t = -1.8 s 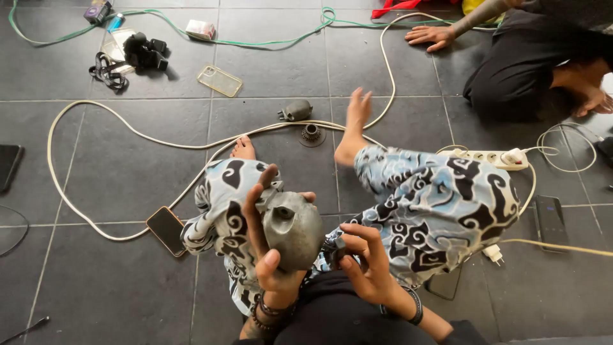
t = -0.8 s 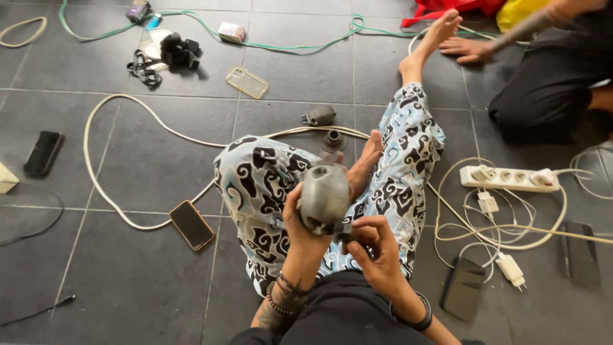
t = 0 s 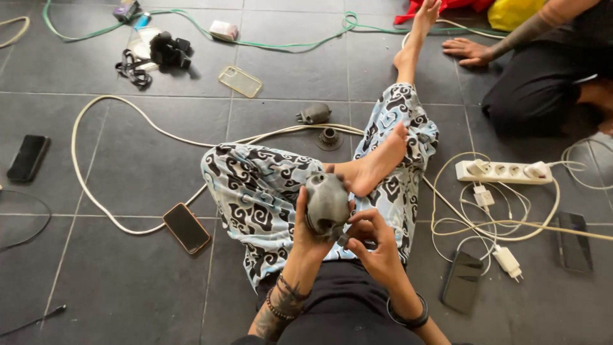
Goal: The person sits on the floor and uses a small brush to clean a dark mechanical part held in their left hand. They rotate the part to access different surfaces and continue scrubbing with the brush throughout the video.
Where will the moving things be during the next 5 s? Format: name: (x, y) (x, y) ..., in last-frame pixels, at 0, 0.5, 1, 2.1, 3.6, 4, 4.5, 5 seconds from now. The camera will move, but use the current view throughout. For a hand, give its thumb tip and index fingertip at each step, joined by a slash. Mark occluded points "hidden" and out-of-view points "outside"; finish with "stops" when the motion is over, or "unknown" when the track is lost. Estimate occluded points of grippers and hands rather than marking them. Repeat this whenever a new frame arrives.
dark grey metal mechanical part: (327, 203) (320, 207) (341, 175) (331, 192) stops
small black brush: (349, 240) (349, 241) (356, 214) (346, 213) (346, 225) (345, 224) (347, 222) (350, 220)
left hand: (303, 187)/(328, 168) (297, 197)/(314, 170) (334, 169)/(332, 137) (331, 185)/(323, 159) (333, 183)/(329, 162) stops
right hand: (348, 242)/(350, 224) (349, 241)/(347, 246) (358, 209)/(352, 231) (346, 200)/(339, 222) (347, 225)/(346, 244) (346, 226)/(344, 244) (347, 224)/(346, 241) (353, 221)/(351, 238)

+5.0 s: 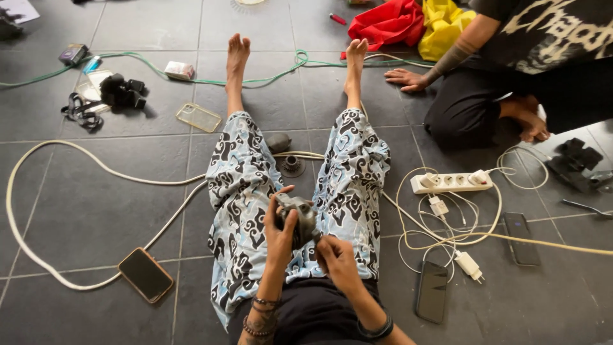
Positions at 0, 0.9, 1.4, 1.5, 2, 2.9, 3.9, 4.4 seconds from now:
small black brush: (318, 243) (317, 244) (320, 239) (321, 239) (320, 251) (313, 255) (319, 246) (324, 240)
right hand: (320, 244)/(321, 261) (318, 246)/(317, 263) (323, 236)/(322, 257) (325, 240)/(320, 259) (322, 249)/(322, 270) (315, 253)/(314, 273) (321, 242)/(318, 261) (328, 237)/(322, 258)

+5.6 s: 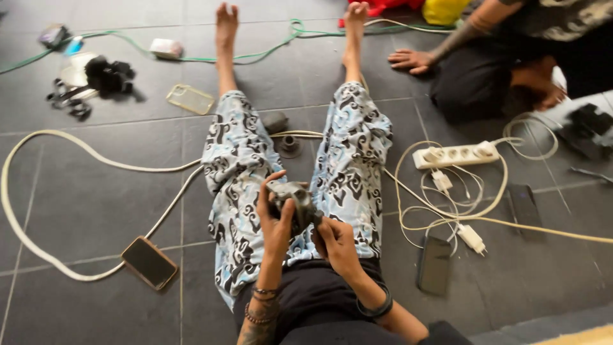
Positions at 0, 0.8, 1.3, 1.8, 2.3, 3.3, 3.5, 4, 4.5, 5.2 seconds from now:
small black brush: (318, 226) (314, 231) (315, 230) (323, 223) (326, 225) (318, 239) (325, 228) (323, 228) (316, 236) (319, 231)
left hand: (293, 199)/(283, 171) (290, 202)/(283, 174) (294, 202)/(287, 178) (299, 202)/(290, 177) (303, 202)/(294, 177) (293, 201)/(284, 177) (298, 202)/(289, 176) (297, 204)/(288, 177) (274, 206)/(283, 179) (283, 205)/(294, 185)
right hand: (321, 220)/(316, 247) (316, 226)/(313, 252) (318, 226)/(317, 245) (327, 226)/(325, 247) (329, 225)/(328, 244) (320, 238)/(320, 260) (327, 222)/(324, 242) (324, 227)/(321, 245) (319, 235)/(317, 253) (322, 229)/(318, 249)

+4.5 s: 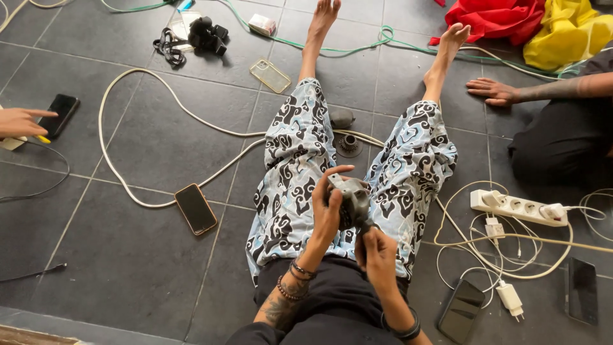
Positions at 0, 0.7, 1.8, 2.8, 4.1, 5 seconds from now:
dark grey metal mechanical part: (350, 200) (350, 203) (349, 198) (337, 204) (345, 205) (345, 205)
small black brush: (363, 235) (368, 231) (380, 224) (367, 231) stops
left hand: (341, 192)/(351, 170) (349, 193)/(359, 180) (332, 174)/(356, 175) (320, 174)/(341, 179) (333, 185)/(346, 182) (331, 182)/(346, 182)
right hand: (367, 234)/(358, 252) (373, 229)/(360, 247) (377, 228)/(375, 210) (364, 238)/(365, 215) stops

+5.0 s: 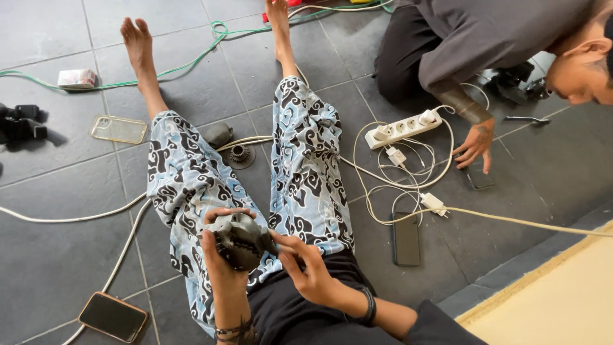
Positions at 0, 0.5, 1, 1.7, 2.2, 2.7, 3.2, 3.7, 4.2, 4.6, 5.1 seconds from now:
dark grey metal mechanical part: (238, 241) (236, 241) (235, 241) (237, 245) (235, 243) (238, 244) (240, 246) (240, 244) (244, 246) (243, 243) (232, 230)
small black brush: (279, 249) (276, 255) (276, 253) (274, 247) (273, 246) (273, 242) (273, 244) (276, 240) (283, 238) (283, 231) (284, 243)
left hand: (207, 232)/(228, 217) (204, 234)/(223, 218) (204, 233)/(222, 217) (207, 237)/(229, 223) (206, 239)/(225, 221) (211, 241)/(237, 219) (214, 244)/(240, 221) (221, 241)/(240, 219) (224, 245)/(250, 222) (195, 232)/(243, 216) (180, 230)/(220, 206)
right hand: (280, 253)/(271, 231) (279, 262)/(268, 238) (278, 259)/(267, 236) (277, 251)/(266, 228) (276, 251)/(263, 232) (278, 246)/(264, 227) (277, 249)/(264, 230) (280, 246)/(267, 227) (286, 242)/(275, 223) (287, 238)/(278, 219) (291, 259)/(287, 235)

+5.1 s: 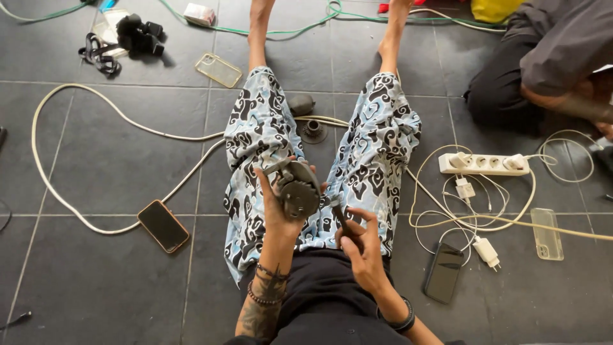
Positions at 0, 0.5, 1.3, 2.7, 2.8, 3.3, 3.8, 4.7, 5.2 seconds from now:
dark grey metal mechanical part: (298, 190) (305, 194) (299, 196) (288, 201) (281, 204) (286, 203) (292, 199) stops
small black brush: (342, 220) (337, 231) (339, 224) (324, 228) (319, 230) (330, 215) (325, 230) (315, 227) (330, 217)
left hand: (256, 172)/(294, 164) (271, 176)/(301, 167) (283, 187)/(298, 170) (273, 206)/(278, 176) (269, 214)/(279, 180) (277, 220)/(287, 183) (271, 218)/(287, 177) (262, 214)/(278, 177) (286, 217)/(289, 178)
right hand: (344, 237)/(348, 214) (345, 247)/(334, 233) (343, 238)/(334, 251) (332, 244)/(333, 265) (329, 247)/(329, 268) (337, 227)/(333, 248) (332, 243)/(326, 267) (325, 239)/(318, 262) (337, 227)/(327, 252)

